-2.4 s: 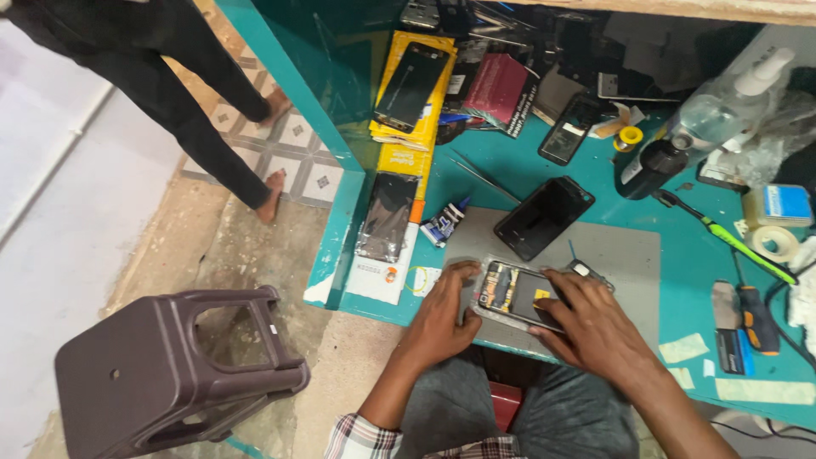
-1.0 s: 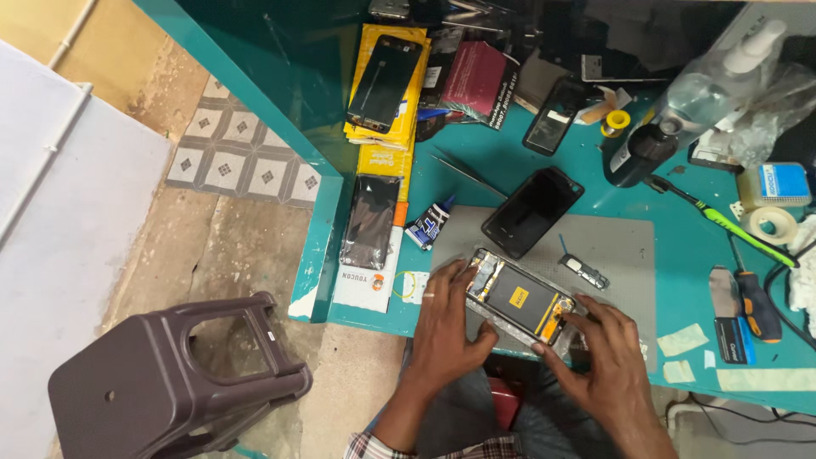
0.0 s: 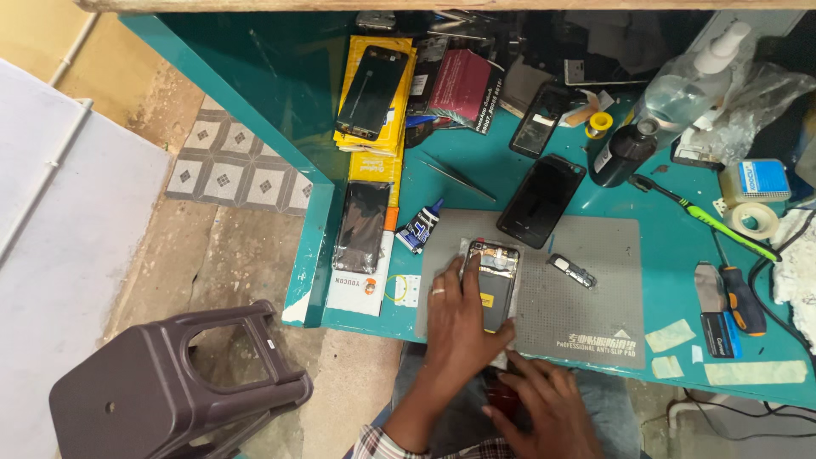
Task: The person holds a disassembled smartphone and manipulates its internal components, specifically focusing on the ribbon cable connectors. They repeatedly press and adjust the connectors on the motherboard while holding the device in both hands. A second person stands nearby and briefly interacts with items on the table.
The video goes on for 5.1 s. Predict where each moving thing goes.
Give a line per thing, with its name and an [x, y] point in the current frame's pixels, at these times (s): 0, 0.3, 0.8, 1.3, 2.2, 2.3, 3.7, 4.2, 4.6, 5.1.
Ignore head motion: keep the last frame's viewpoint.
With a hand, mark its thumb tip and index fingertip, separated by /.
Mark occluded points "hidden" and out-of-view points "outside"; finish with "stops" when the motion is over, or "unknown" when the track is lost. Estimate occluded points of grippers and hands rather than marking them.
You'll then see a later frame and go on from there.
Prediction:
disassembled smartphone with yellow label: [490, 291] [498, 286] [489, 290] [486, 287] [478, 284] [478, 284] [487, 283] [495, 281] [508, 285] [517, 326]
clear bubble wrap sleeve: [491, 300] [500, 292] [483, 286] [482, 283] [475, 283] [475, 283] [475, 283] [485, 279] [476, 289] [471, 284]
left hand: [510, 323]/[472, 254] [490, 323]/[486, 250] [492, 327]/[475, 281] [485, 327]/[477, 279] [520, 350]/[514, 330] [529, 360]/[526, 344] [496, 308]/[474, 254] [499, 307]/[486, 248] [525, 278]/[521, 241] [532, 288]/[547, 281]
right hand: [492, 412]/[505, 372] [490, 415]/[500, 381] [506, 402]/[515, 374] [631, 259]/[635, 253] [558, 346]/[556, 339] [544, 362]/[541, 356] [612, 289]/[620, 291] [615, 285]/[622, 286] [609, 286]/[616, 285] [604, 290]/[612, 287]

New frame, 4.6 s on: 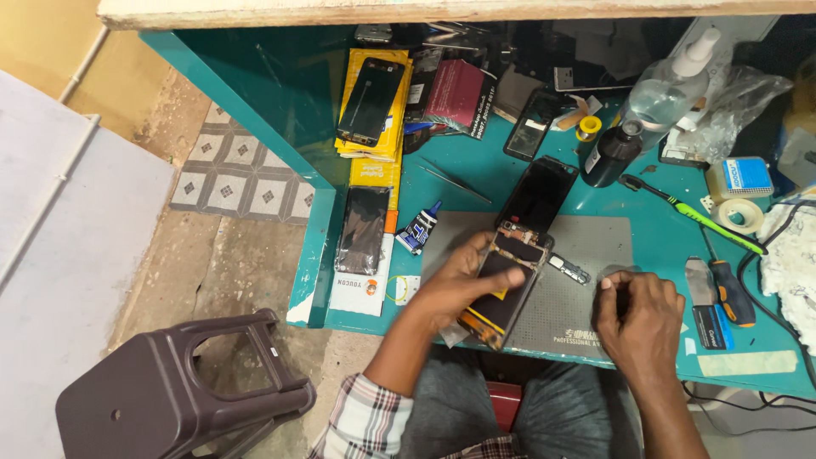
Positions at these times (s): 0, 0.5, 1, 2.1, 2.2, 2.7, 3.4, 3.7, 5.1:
disassembled smartphone with yellow label: [506, 284] [515, 323] [524, 331] [527, 338] [526, 336] [527, 339] [528, 352] stops
left hand: [522, 276]/[518, 241] [528, 286]/[544, 279] [535, 297]/[546, 287] [543, 310]/[536, 291] [538, 306]/[532, 285] [543, 319]/[531, 298] [546, 330]/[542, 295] [547, 334]/[542, 294] [554, 337]/[534, 308]
right hand: [606, 284]/[613, 283] [601, 288]/[609, 285] [596, 304]/[609, 305] [616, 292]/[617, 286] [614, 302]/[614, 293] [582, 322]/[573, 314] [586, 333]/[579, 324] [586, 342]/[578, 333] [575, 336]/[575, 320]

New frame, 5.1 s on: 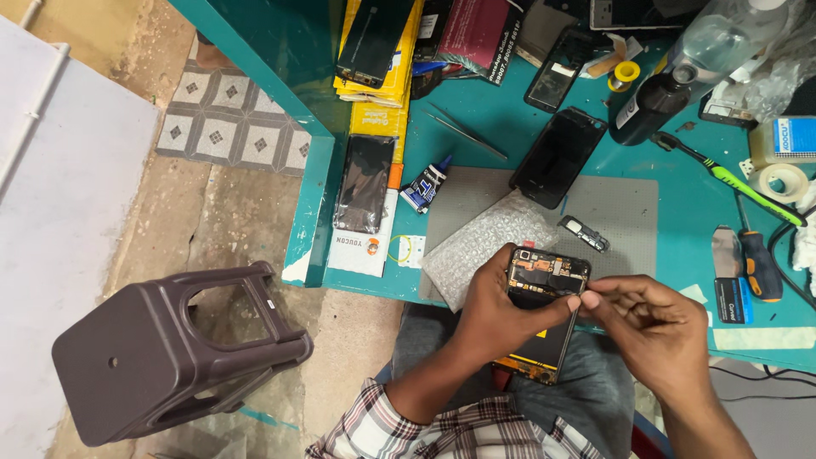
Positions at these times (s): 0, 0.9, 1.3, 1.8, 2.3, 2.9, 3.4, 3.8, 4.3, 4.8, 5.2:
disassembled smartphone with yellow label: [541, 315] [537, 313] [531, 303] [529, 305] [525, 302] [525, 318] [526, 322] [523, 326] stops
left hand: [575, 301]/[554, 269] [560, 292]/[541, 266] [549, 285]/[523, 267] [546, 286]/[523, 268] [541, 282]/[521, 265] [543, 280]/[533, 270] [543, 283]/[531, 274] [539, 288]/[527, 277] stops
right hand: [593, 299]/[594, 282] [579, 299]/[582, 279] [567, 285]/[569, 274] [567, 279]/[569, 273] [589, 270]/[582, 267] [665, 235]/[667, 238] [650, 210]/[652, 210] [641, 226]/[644, 222] [612, 254]/[604, 241] [615, 270]/[601, 254] [620, 280]/[612, 268]

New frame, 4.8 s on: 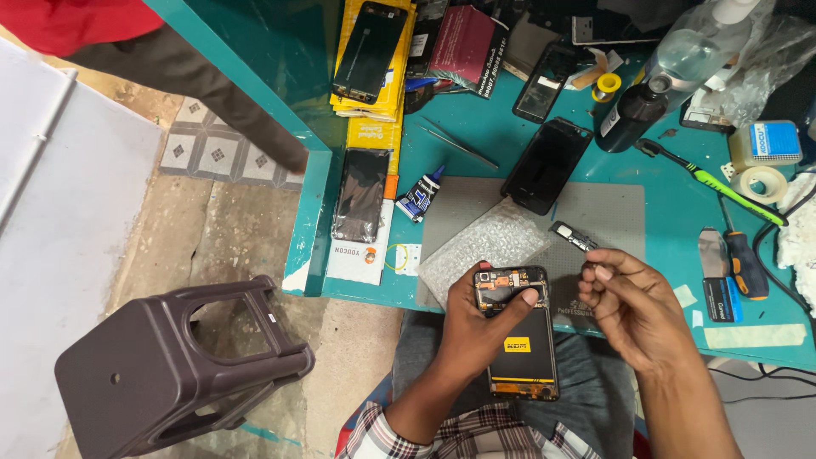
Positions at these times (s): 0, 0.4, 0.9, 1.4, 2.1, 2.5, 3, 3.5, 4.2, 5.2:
disassembled smartphone with yellow label: [516, 334] [518, 333] [518, 335] [519, 337] [521, 355] [515, 362] [515, 348] [517, 343] stops
left hand: [533, 294]/[521, 285] [534, 295]/[522, 286] [535, 295]/[523, 286] [536, 299]/[523, 288] [536, 310]/[534, 301] [531, 307]/[529, 300] [530, 305]/[520, 300] [533, 301]/[522, 299] stops
right hand: [605, 273]/[592, 258] [611, 283]/[603, 272] [613, 281]/[607, 270] [630, 248]/[627, 238] [627, 230]/[624, 226] [627, 231]/[623, 225] [637, 236]/[638, 227] [642, 255]/[643, 247] [622, 251]/[629, 250] [622, 256]/[622, 246]

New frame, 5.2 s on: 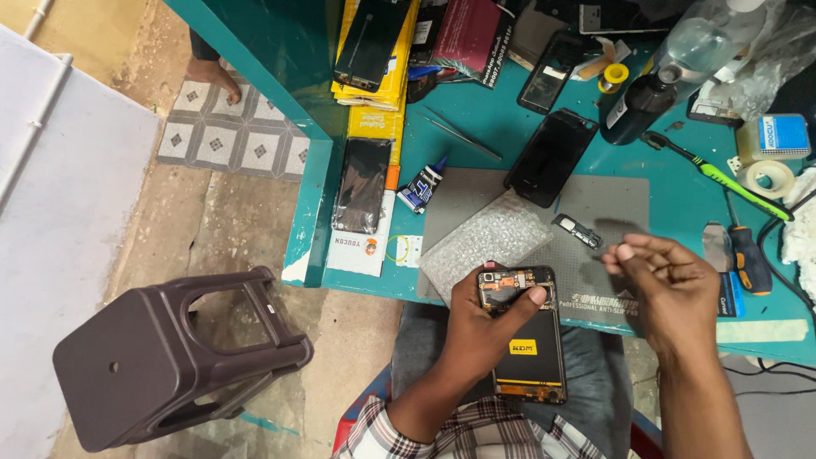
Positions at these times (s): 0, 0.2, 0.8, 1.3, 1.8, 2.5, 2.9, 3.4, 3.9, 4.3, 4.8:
disassembled smartphone with yellow label: [523, 335] [524, 333] [530, 333] [530, 337] [527, 341] [532, 341] [533, 338] [531, 337] [532, 339] [531, 340] [534, 348]
left hand: [540, 293]/[529, 289] [543, 291]/[531, 288] [548, 305]/[538, 290] [559, 312]/[541, 289] [556, 313]/[543, 292] [555, 314]/[546, 293] [555, 316]/[540, 297] [551, 310]/[538, 292] [551, 312]/[534, 294] [551, 313]/[536, 293] [555, 326]/[546, 282]
right hand: [628, 251]/[627, 240] [608, 281]/[603, 273] [578, 303]/[569, 296] [577, 308]/[573, 298] [586, 306]/[569, 298] [578, 320]/[575, 298] [575, 314]/[578, 290] [569, 315]/[574, 293] [591, 319]/[598, 312] [593, 318]/[594, 305] [614, 318]/[614, 300]

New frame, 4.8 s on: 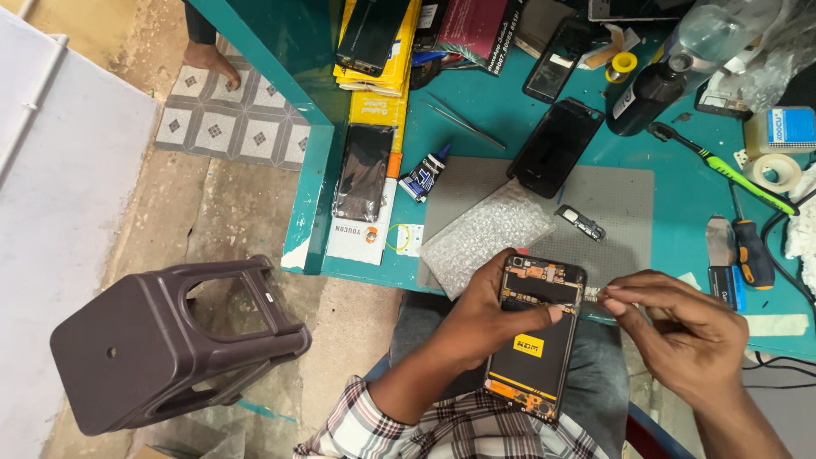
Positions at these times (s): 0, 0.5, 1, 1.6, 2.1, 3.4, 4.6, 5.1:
disassembled smartphone with yellow label: [534, 337] [535, 329] [526, 347] [531, 355] [537, 358] [545, 363] [545, 368] [535, 375]
left hand: [555, 315]/[547, 271] [566, 321]/[568, 267] [564, 342]/[575, 301] [569, 340]/[571, 300] [573, 351]/[564, 305] [577, 358]/[565, 297] [577, 377]/[581, 315] [570, 390]/[590, 322]
right hand: [615, 308]/[615, 290] [626, 348]/[603, 313] [619, 371]/[596, 341] [627, 365]/[600, 336] [625, 368]/[605, 350] [630, 380]/[608, 360] [651, 404]/[613, 374] [658, 437]/[615, 398]

